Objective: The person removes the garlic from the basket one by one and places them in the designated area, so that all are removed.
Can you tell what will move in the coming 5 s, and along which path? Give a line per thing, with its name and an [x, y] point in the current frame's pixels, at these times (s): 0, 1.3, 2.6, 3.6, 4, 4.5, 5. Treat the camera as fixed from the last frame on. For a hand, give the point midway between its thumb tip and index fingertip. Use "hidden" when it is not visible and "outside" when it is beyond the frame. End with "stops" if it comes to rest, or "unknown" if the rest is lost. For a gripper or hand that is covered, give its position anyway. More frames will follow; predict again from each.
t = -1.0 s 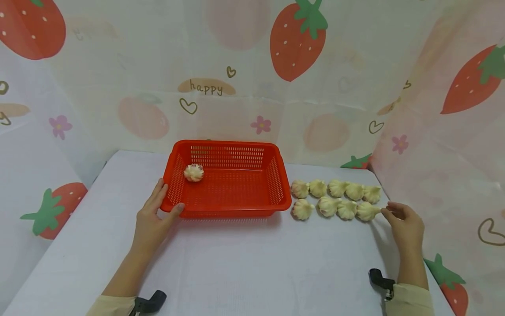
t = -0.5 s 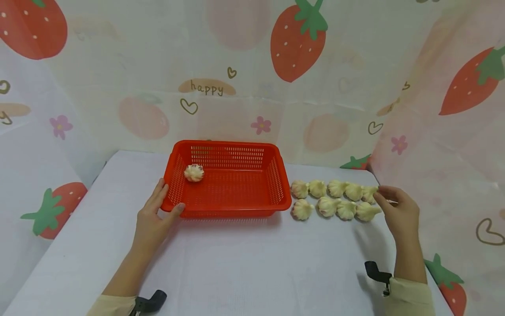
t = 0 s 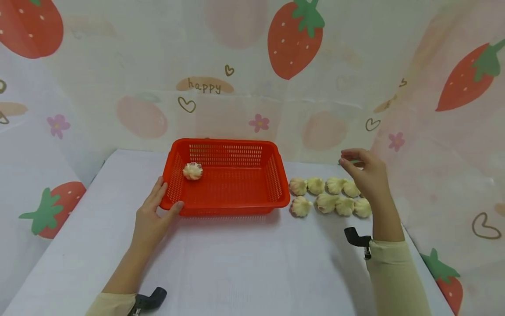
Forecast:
right hand: [330, 156] [241, 137] [196, 158] [194, 172] [196, 172] [197, 172] [199, 168]

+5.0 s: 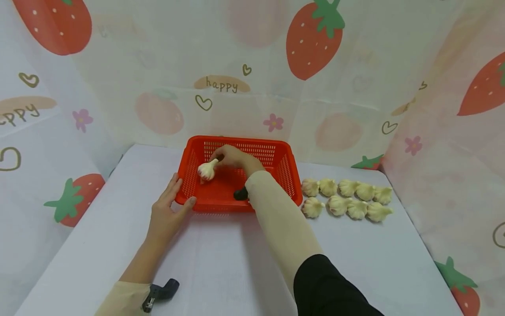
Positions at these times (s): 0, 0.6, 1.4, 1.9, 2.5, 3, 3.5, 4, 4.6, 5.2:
white garlic bulb: [207, 170] [207, 162] [223, 144] [231, 144] [260, 152] [281, 165] [305, 175] [327, 181] [345, 182] [372, 181]
right hand: [212, 165] [211, 157] [226, 139] [235, 139] [263, 146] [283, 157] [306, 167] [327, 171] [345, 176] [373, 175]

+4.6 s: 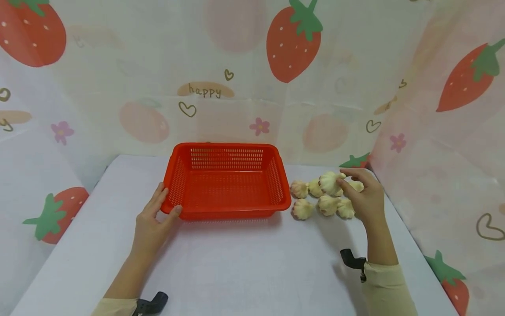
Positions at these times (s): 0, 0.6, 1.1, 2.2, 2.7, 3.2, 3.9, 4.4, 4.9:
white garlic bulb: [331, 183] [357, 180] [378, 185] [384, 205] [384, 209] stops
right hand: [331, 176] [359, 174] [378, 180] [382, 197] [382, 201] [381, 202] [381, 202] [384, 195] [375, 185]

